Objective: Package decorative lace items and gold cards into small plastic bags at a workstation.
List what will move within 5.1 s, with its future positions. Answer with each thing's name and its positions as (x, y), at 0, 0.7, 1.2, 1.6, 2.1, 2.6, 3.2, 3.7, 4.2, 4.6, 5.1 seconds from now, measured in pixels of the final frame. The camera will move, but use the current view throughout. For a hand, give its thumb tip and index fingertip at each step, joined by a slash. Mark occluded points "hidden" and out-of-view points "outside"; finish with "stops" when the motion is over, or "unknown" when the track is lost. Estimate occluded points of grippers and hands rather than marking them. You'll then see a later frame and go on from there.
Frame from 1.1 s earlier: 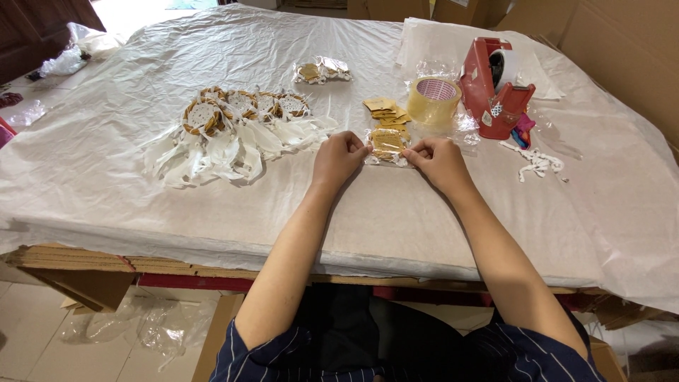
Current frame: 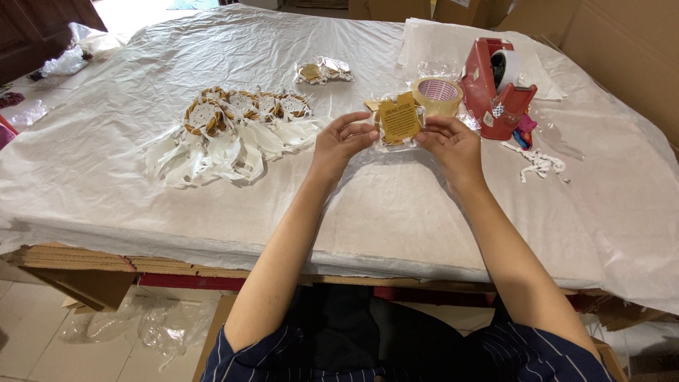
clear plastic bag with lace dreamcatcher and gold card: (398, 123) (398, 126) (400, 125) (405, 115) (383, 127) (395, 144) (395, 151) (399, 147) (393, 153) (395, 152) (413, 133)
left hand: (381, 137)/(369, 114) (376, 135)/(365, 125) (377, 136)/(365, 126) (382, 133)/(372, 123) (367, 128)/(366, 119) (395, 146)/(389, 133) (394, 153)/(388, 140) (385, 125)/(381, 120) (376, 122)/(375, 123) (373, 121)/(374, 124) (389, 145)/(382, 130)
right hand: (415, 135)/(428, 117) (414, 141)/(427, 126) (414, 142)/(429, 127) (418, 131)/(433, 118) (406, 139)/(407, 125) (406, 144)/(419, 120) (403, 153)/(412, 132) (402, 148)/(415, 128) (414, 127)/(412, 121) (422, 125)/(417, 127) (448, 112)/(442, 113)

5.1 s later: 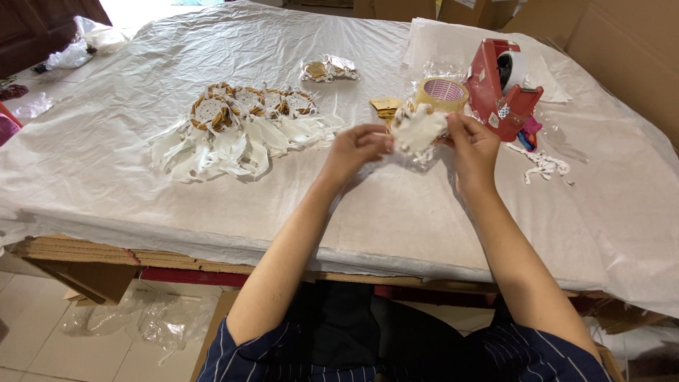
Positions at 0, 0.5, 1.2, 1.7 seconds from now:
clear plastic bag with lace dreamcatcher and gold card: (418, 134) (401, 135) (402, 136) (394, 144)
left hand: (394, 145)/(387, 130) (393, 138)/(380, 120) (392, 150)/(385, 138) (389, 135)/(376, 117)
right hand: (453, 113)/(447, 114) (414, 139)/(422, 126) (415, 140)/(425, 125) (415, 138)/(423, 121)

